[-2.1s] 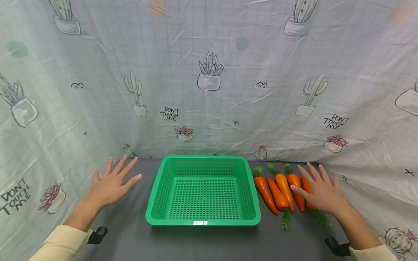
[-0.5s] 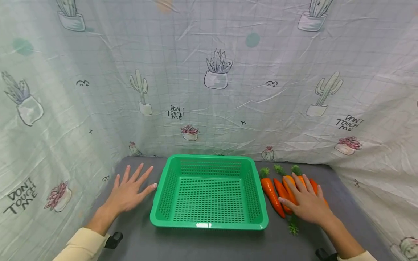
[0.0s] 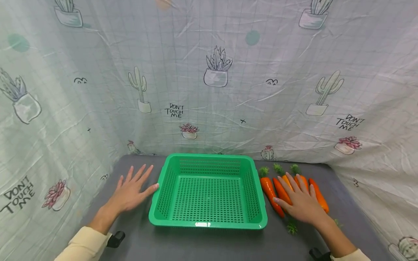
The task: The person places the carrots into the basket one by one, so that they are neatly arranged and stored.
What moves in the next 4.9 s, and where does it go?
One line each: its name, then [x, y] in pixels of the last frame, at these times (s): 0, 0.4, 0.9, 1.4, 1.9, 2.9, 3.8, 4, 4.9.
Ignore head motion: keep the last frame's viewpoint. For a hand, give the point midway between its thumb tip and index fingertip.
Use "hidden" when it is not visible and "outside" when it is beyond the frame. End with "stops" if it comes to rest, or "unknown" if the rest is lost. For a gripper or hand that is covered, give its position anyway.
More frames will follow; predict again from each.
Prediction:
orange toy carrot: [271, 194] [271, 194] [271, 194] [271, 194] [271, 194] [271, 194] [270, 190] [270, 189] [277, 186]
left hand: [153, 176] [155, 178] [157, 178] [160, 180] stops
right hand: [274, 188] [271, 189] [268, 189] [265, 188] [264, 187] [266, 184] [267, 187] [267, 186] [273, 181]

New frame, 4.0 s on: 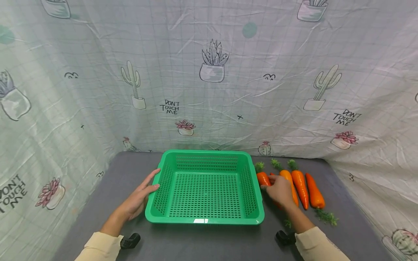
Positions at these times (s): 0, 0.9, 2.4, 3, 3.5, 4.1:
orange toy carrot: [267, 186] [274, 182] [270, 177] [265, 175] [260, 173] [251, 170]
right hand: [264, 182] [270, 177] [264, 171] [259, 170] [254, 169] [246, 169]

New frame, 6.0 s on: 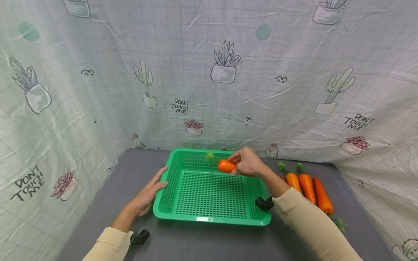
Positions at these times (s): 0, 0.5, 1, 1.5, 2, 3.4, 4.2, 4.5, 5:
orange toy carrot: [235, 169] [230, 169] [225, 170] [220, 171] [218, 170] [215, 173] stops
right hand: [228, 169] [224, 170] [219, 172] [214, 172] [211, 173] [208, 175] stops

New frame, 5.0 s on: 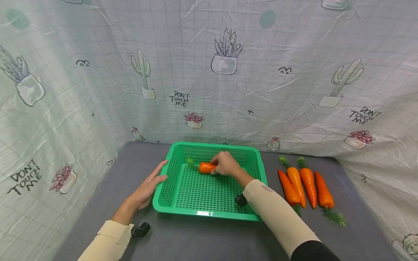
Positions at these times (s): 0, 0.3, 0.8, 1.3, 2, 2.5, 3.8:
right hand: [209, 170] [209, 170] [209, 169] [212, 161] [224, 154] [233, 153] [261, 154]

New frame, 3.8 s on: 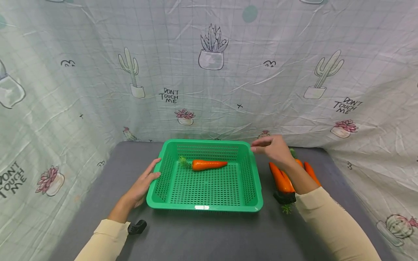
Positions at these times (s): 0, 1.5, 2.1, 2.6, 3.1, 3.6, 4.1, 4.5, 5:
right hand: [251, 147] [272, 153] [275, 156] [278, 161] [280, 165] [281, 170] [281, 174] [279, 177] [272, 179]

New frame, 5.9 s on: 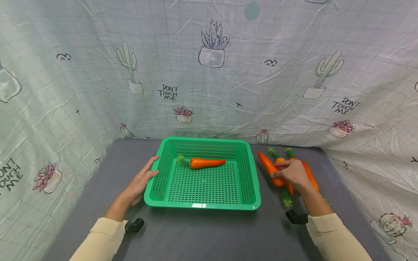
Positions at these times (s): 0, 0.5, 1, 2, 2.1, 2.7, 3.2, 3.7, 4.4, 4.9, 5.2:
orange toy carrot: [272, 170] [274, 166] [272, 162] [257, 159] [255, 159] [244, 157] [236, 157] [227, 156] [220, 156] [216, 157] [214, 157]
right hand: [271, 172] [273, 167] [271, 163] [257, 160] [255, 160] [245, 159] [237, 158] [228, 158] [222, 158] [217, 159] [215, 160]

